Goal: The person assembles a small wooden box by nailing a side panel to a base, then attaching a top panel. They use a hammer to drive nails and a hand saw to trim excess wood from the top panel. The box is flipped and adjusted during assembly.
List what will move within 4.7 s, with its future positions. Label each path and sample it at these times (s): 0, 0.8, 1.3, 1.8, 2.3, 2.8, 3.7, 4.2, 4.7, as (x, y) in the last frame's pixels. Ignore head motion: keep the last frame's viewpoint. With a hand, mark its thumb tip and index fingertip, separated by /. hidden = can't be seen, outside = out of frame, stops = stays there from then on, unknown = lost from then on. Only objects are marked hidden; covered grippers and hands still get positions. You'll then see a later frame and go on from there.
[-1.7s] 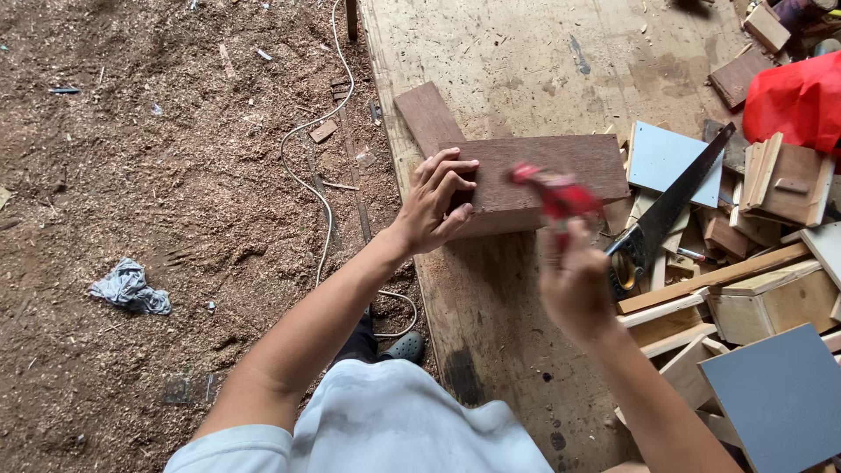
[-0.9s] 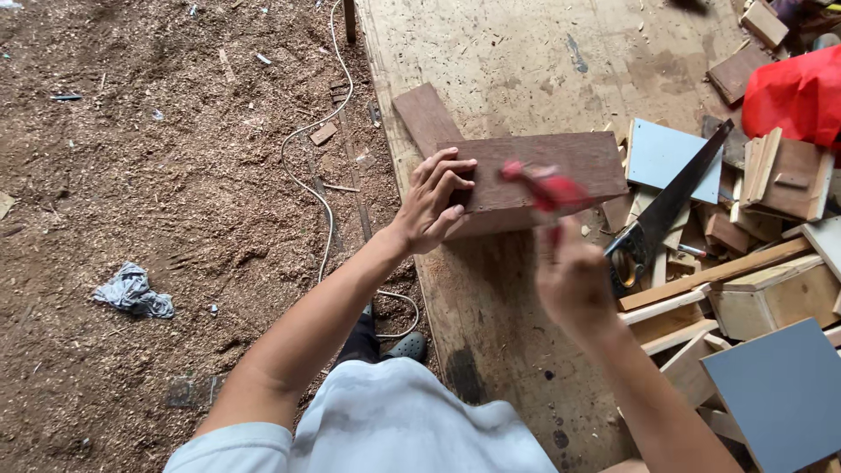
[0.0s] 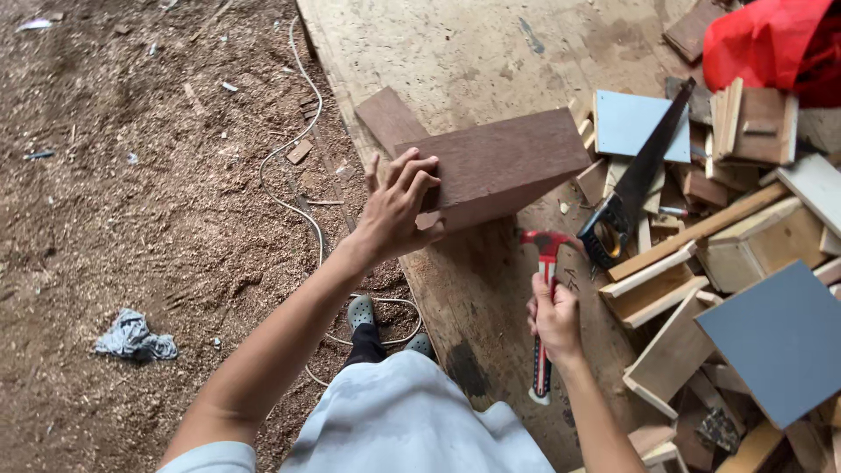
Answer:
red claw hammer: (545, 292) (516, 336) (520, 322) (520, 322) (520, 322) (520, 322) (520, 322) (520, 322) (516, 333)
brown wooden box with blue-grey inside: (493, 171) (485, 167) (522, 238) (520, 214) (492, 172) (518, 168) (529, 181) (548, 163) (552, 160)
left hand: (439, 226)/(433, 180) (509, 192)/(510, 103) (526, 189)/(519, 198) (469, 247)/(468, 241) (489, 257)/(505, 230) (509, 239)/(504, 231) (461, 168)/(451, 127) (477, 163)/(466, 130) (486, 141)/(474, 120)
right hand: (537, 278)/(535, 299) (511, 292)/(522, 304) (569, 250)/(551, 245) (547, 203)/(579, 222) (491, 207)/(540, 134) (562, 249)/(573, 161) (535, 233)/(576, 231) (528, 193)/(550, 156) (502, 326)/(528, 311)

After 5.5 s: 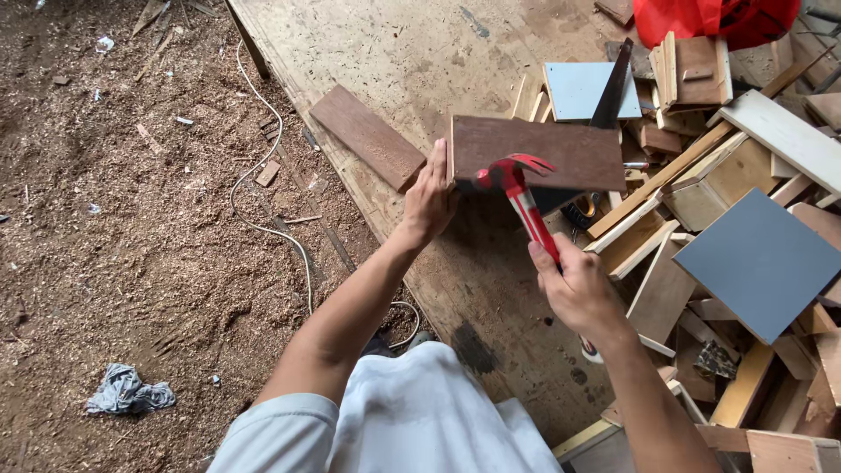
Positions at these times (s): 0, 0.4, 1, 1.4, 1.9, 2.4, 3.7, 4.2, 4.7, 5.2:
red claw hammer: (540, 236) (505, 226) (525, 214) (545, 211) (574, 249) (610, 209) (653, 158) (642, 201) (546, 295) (522, 299)
brown wooden box with blue-grey inside: (530, 164) (536, 175) (532, 171) (533, 171) (520, 140) (528, 148) (539, 166) (526, 168) (525, 157) (511, 147)
left hand: (456, 186)/(437, 145) (459, 193)/(439, 151) (457, 193)/(435, 151) (455, 194)/(437, 145) (436, 146)/(449, 95) (463, 181)/(439, 112) (500, 164)/(496, 119) (479, 220)/(491, 125) (450, 208)/(428, 109) (444, 168)/(428, 91)
right hand: (533, 246)/(535, 261) (503, 233)/(512, 248) (513, 227)/(516, 239) (540, 226)/(537, 244) (564, 259)/(552, 275) (592, 223)/(580, 243) (622, 180)/(617, 200) (624, 208)/(609, 227) (525, 297)/(528, 305) (503, 299)/(527, 297)

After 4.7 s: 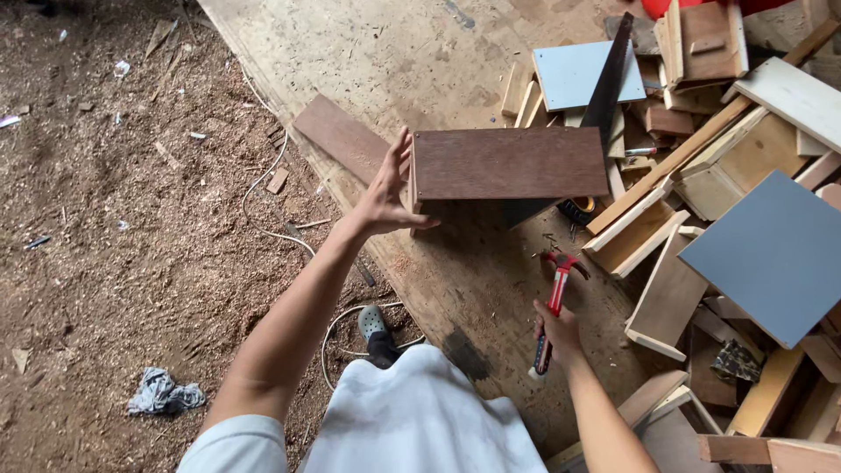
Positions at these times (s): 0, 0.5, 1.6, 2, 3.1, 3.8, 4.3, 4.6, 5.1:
red claw hammer: (555, 305) (531, 308) (475, 216) (519, 320) (512, 315) stops
brown wooden box with blue-grey inside: (503, 173) (489, 160) (468, 160) (477, 172) (504, 165) (499, 173) (478, 162) stops
left hand: (434, 228)/(403, 127) (427, 185)/(406, 104) (434, 200)/(405, 118) (444, 207)/(404, 109) (453, 201)/(473, 114) (454, 209)/(483, 128) (530, 248)/(542, 227) (499, 297)/(502, 293) (475, 293)/(480, 293)
right hand: (537, 303)/(542, 311) (516, 305)/(541, 301) (491, 240)/(498, 257) (507, 325)/(514, 335) (505, 198)/(517, 196) (497, 223)/(501, 213) (531, 257)/(532, 253) (525, 253)/(525, 249) (517, 260)/(517, 266)

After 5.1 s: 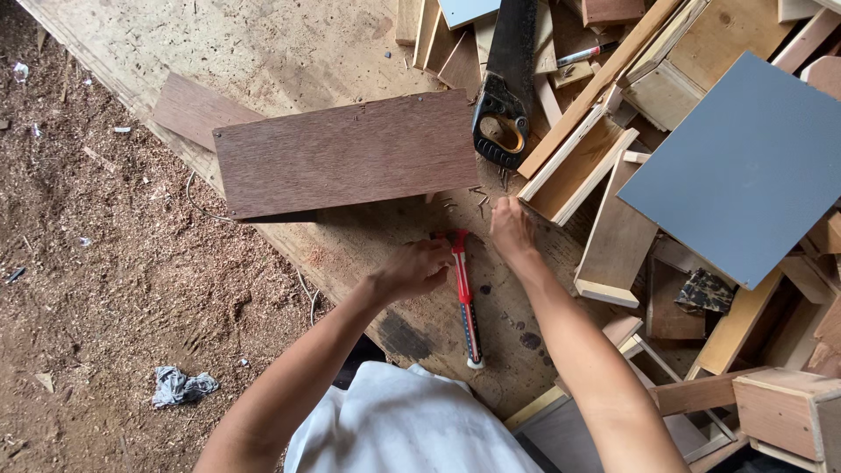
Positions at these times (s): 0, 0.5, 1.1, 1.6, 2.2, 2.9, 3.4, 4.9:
red claw hammer: (465, 296) (465, 296) (465, 296) (466, 296) (472, 282) (567, 270) (562, 268) (543, 269)
small metal nail: hidden (508, 203) (483, 194) (449, 167) (447, 164) (450, 160) stops
left hand: (443, 269)/(450, 267) (451, 234)/(455, 220) (481, 193)/(484, 183) (448, 170)/(450, 165) (443, 166)/(443, 162) (448, 159)/(451, 148) (447, 158)/(445, 153) (451, 160)/(452, 147)
right hand: (495, 208)/(497, 214) (519, 206)/(512, 195) (484, 198)/(493, 165) (454, 268)/(468, 250) (458, 270)/(472, 256) (544, 246)/(560, 234) (535, 242)/(555, 222) (517, 249)/(536, 225)

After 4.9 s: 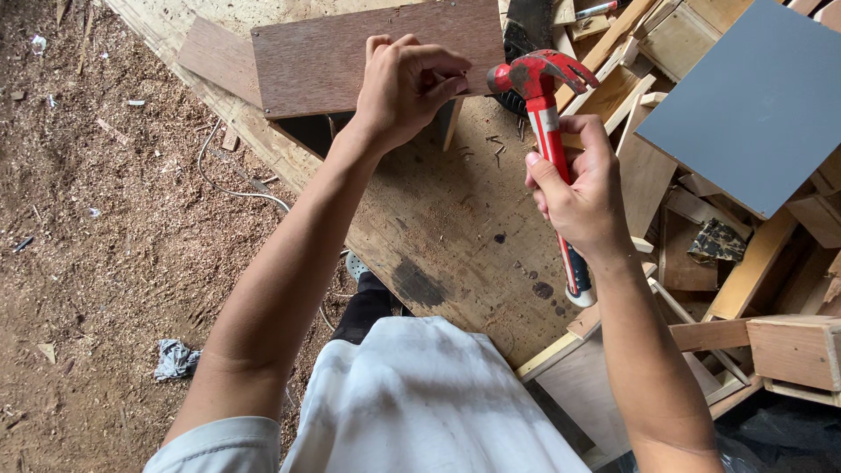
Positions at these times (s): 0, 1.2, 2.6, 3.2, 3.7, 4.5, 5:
red claw hammer: (555, 160) (554, 154) (537, 126) (520, 124) (516, 129) (535, 122) (535, 124)
left hand: (464, 81)/(465, 68) (461, 75)/(460, 76) (460, 88)/(456, 87) (458, 88)/(458, 88) (456, 92)/(455, 90) (460, 102)/(460, 86) (458, 103)/(457, 69)
right hand: (529, 156)/(547, 133) (526, 148)/(542, 131) (521, 120)/(526, 103) (506, 124)/(509, 113) (502, 130)/(512, 117) (524, 126)/(542, 149) (525, 133)/(534, 156)

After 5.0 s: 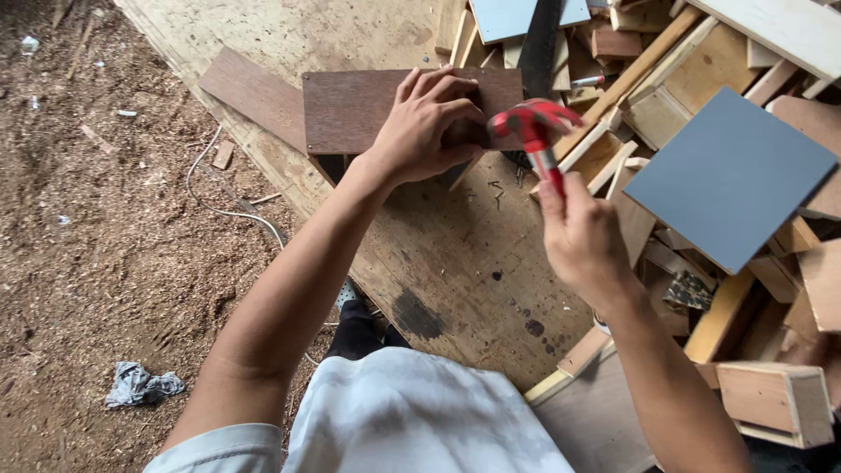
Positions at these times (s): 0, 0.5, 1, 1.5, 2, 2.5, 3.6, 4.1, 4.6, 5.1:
red claw hammer: (551, 177) (572, 176) (560, 176) (578, 174) (540, 180) (573, 174) (537, 177) (555, 174) (571, 162) (589, 178)
left hand: (478, 151)/(480, 121) (471, 161)/(478, 124) (470, 160)/(478, 126) (470, 160)/(476, 126) (471, 161)/(477, 128) (469, 160)/(475, 127) (472, 158)/(478, 127) (469, 160)/(473, 128) (469, 161)/(476, 131) (457, 166)/(459, 108)
right hand: (543, 184)/(545, 204) (562, 178)/(561, 193) (552, 183)/(558, 199) (558, 170)/(563, 192) (535, 191)/(546, 206) (554, 176)/(560, 188) (534, 192)/(548, 208) (544, 181)/(550, 198) (560, 166)/(572, 185) (573, 169)/(572, 197)

